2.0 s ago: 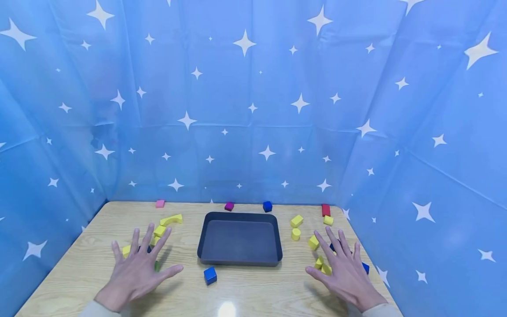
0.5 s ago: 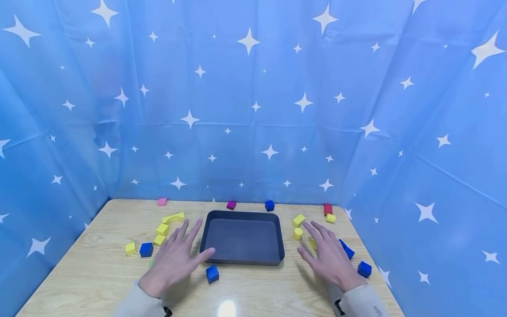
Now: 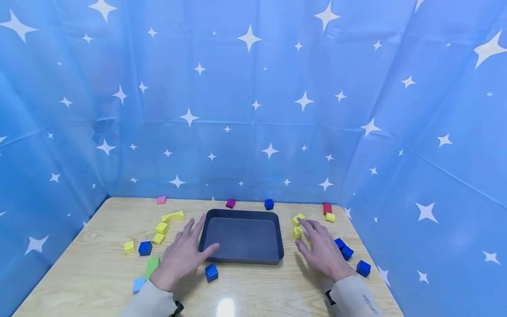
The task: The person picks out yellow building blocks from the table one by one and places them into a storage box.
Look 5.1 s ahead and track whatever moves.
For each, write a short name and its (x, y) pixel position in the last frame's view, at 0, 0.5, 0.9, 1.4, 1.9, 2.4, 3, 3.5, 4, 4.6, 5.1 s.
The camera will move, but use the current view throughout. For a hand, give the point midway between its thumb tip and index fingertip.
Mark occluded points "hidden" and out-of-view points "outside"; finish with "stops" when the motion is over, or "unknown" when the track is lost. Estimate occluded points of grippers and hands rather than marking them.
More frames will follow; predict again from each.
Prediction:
yellow cylinder block: (297, 232) (297, 232) (297, 232) (297, 232) (296, 232) (296, 232) (296, 232) (295, 228) (281, 220) (262, 228) (262, 236)
right hand: (304, 230) (301, 230) (300, 231) (298, 231) (299, 232) (300, 232) (300, 233) (298, 228) (284, 220) (266, 230) (266, 236)

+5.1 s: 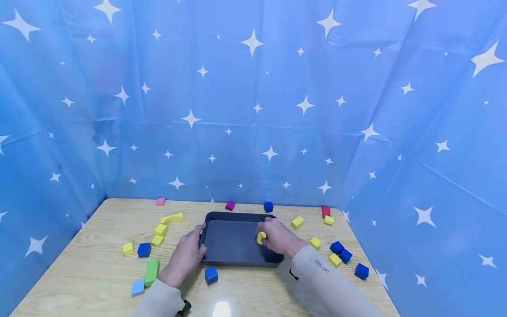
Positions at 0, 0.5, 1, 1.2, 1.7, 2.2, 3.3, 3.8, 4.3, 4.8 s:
right hand: (265, 239) (266, 236) (269, 234) (271, 231) (278, 225) (290, 221) (297, 221) (297, 222) (297, 223) (298, 226)

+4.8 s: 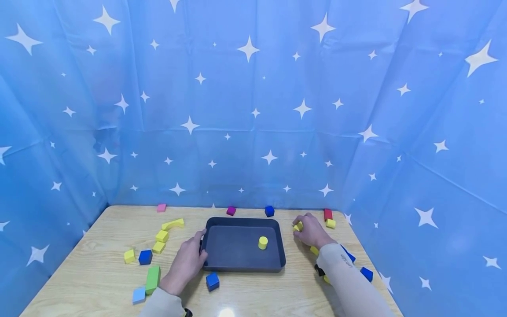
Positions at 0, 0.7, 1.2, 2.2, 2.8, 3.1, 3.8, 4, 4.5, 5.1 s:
yellow rectangular block: (299, 226) (299, 227) (294, 224) (274, 219) (260, 221) (253, 223) (240, 229) (237, 232) (229, 238) (231, 240)
right hand: (300, 229) (300, 229) (296, 226) (275, 222) (262, 225) (254, 227) (241, 233) (239, 235) (232, 243) (231, 244)

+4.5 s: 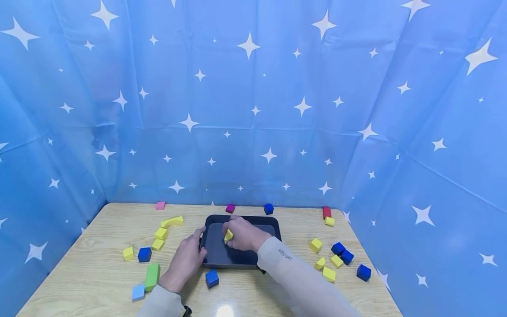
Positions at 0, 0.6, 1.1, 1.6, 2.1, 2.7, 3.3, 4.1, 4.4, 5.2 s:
right hand: (231, 241) (230, 241) (233, 238) (244, 235) (259, 227) (283, 219) (308, 222) (329, 221) (331, 222) (330, 227)

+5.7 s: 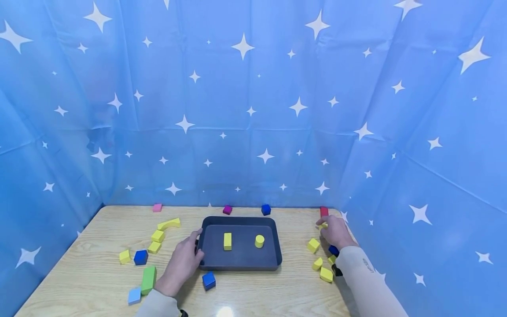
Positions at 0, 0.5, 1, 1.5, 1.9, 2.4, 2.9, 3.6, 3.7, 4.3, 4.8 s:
yellow cylinder block: (324, 225) (321, 226) (317, 224) (308, 225) (301, 228) (282, 236) (274, 242) (271, 250) (270, 252) stops
right hand: (327, 229) (322, 228) (317, 224) (308, 226) (300, 229) (286, 236) (277, 241) (275, 244) (275, 243) (283, 239) (291, 236)

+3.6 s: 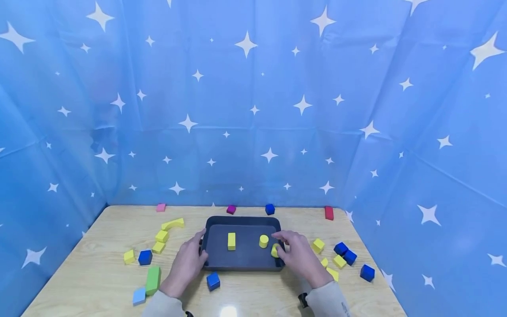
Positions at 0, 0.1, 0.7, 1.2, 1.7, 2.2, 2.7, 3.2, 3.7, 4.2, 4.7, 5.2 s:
yellow cube block: (318, 246) (318, 246) (318, 246) (318, 246) (318, 246) (318, 246) (316, 244) (314, 244) (312, 243) (311, 241) (307, 242) (304, 241)
right hand: (279, 244) (280, 243) (288, 239) (296, 237) (306, 236) (316, 239) (318, 242) (316, 242) (316, 242) (314, 240) (310, 240) (306, 240)

